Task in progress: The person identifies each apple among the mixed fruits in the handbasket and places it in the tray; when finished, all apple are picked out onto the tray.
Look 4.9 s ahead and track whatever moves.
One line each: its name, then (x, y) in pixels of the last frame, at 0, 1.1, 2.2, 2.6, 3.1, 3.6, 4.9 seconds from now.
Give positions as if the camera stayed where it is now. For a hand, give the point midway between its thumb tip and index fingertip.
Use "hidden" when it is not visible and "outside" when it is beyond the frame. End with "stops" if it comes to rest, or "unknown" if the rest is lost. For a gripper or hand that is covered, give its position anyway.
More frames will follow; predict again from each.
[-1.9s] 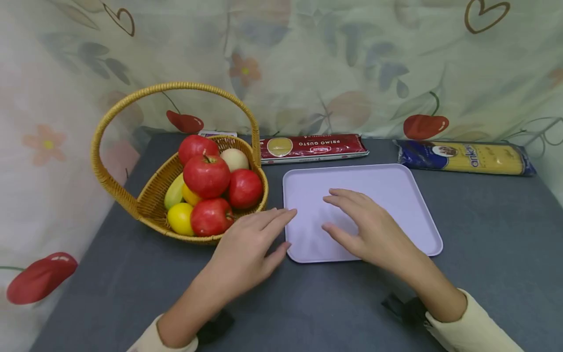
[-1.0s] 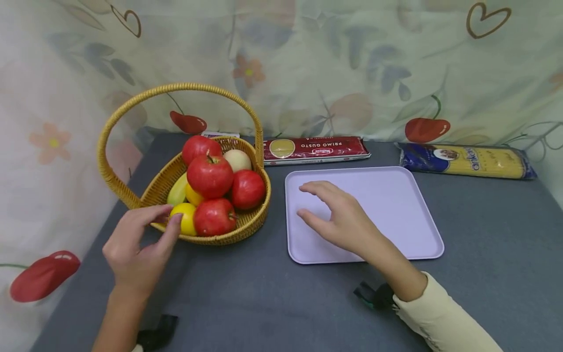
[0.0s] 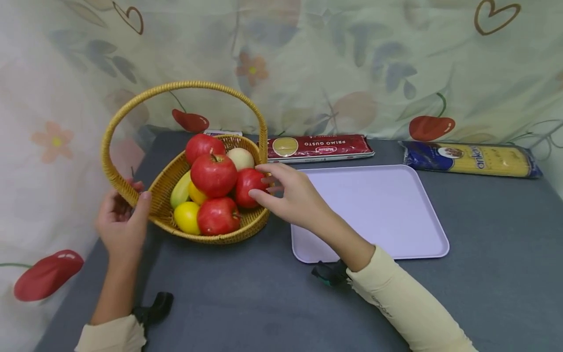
red apple: (214, 174) (213, 173) (214, 174) (217, 175) (229, 178) (255, 174) (310, 172)
left hand: (146, 186) (135, 184) (153, 204) stops
right hand: (255, 182) (224, 175) (216, 172) (219, 174) (231, 175) (259, 171) (309, 170)

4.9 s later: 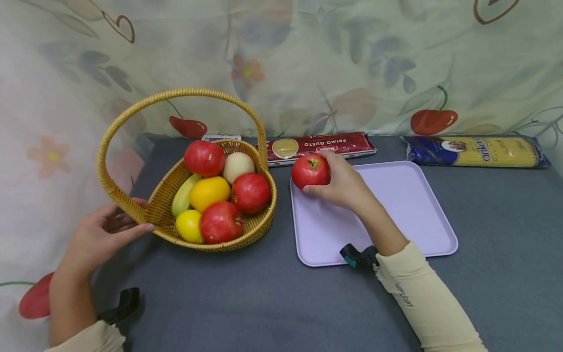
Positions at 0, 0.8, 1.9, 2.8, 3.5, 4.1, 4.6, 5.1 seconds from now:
right hand: (311, 171) (305, 175) (288, 174) (243, 190) (245, 193) (242, 190) (242, 187) (245, 183)

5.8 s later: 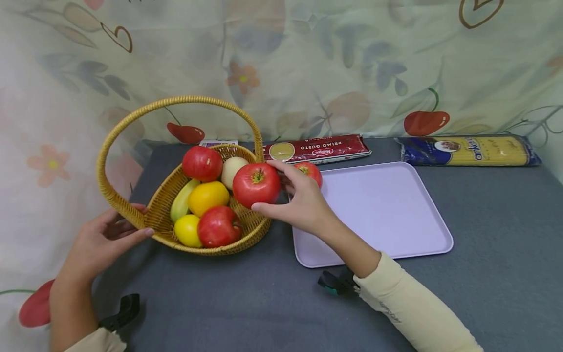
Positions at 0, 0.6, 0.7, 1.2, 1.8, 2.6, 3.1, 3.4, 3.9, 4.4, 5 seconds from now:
red apple: (256, 186) (289, 165) (296, 162) (332, 150) (342, 167) (342, 175) stops
right hand: (261, 182) (294, 164) (303, 160) (335, 147) (342, 163) (316, 155) (235, 190) (214, 187) (198, 176) (198, 172) (203, 171)

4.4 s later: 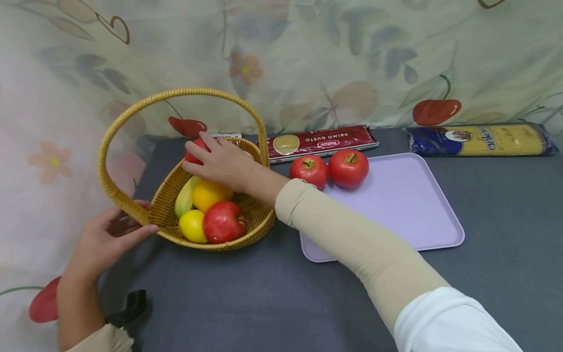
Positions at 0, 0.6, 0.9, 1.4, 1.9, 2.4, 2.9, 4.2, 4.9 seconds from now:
red apple: (203, 154) (210, 158) (218, 171) (215, 190) (214, 211) (226, 216) (243, 221) (393, 136) (394, 154)
right hand: (201, 167) (206, 166) (214, 178) (213, 189) (216, 205) (226, 209) (241, 215) (394, 131) (395, 146)

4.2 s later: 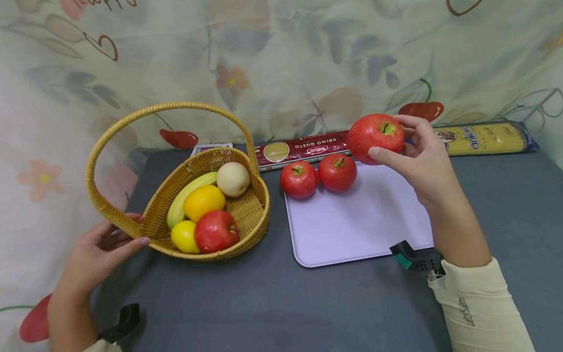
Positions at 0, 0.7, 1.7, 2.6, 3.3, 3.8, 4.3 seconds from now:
red apple: (376, 139) (380, 157) (377, 167) stops
right hand: (377, 134) (381, 149) (376, 159) (332, 170) (226, 221) (215, 231) (211, 215)

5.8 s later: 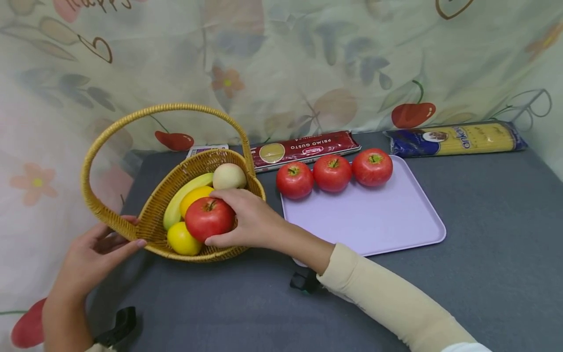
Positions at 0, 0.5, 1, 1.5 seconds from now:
red apple: (209, 220) (239, 207) (263, 204) (291, 210)
right hand: (212, 216) (242, 206) (263, 204) (290, 209)

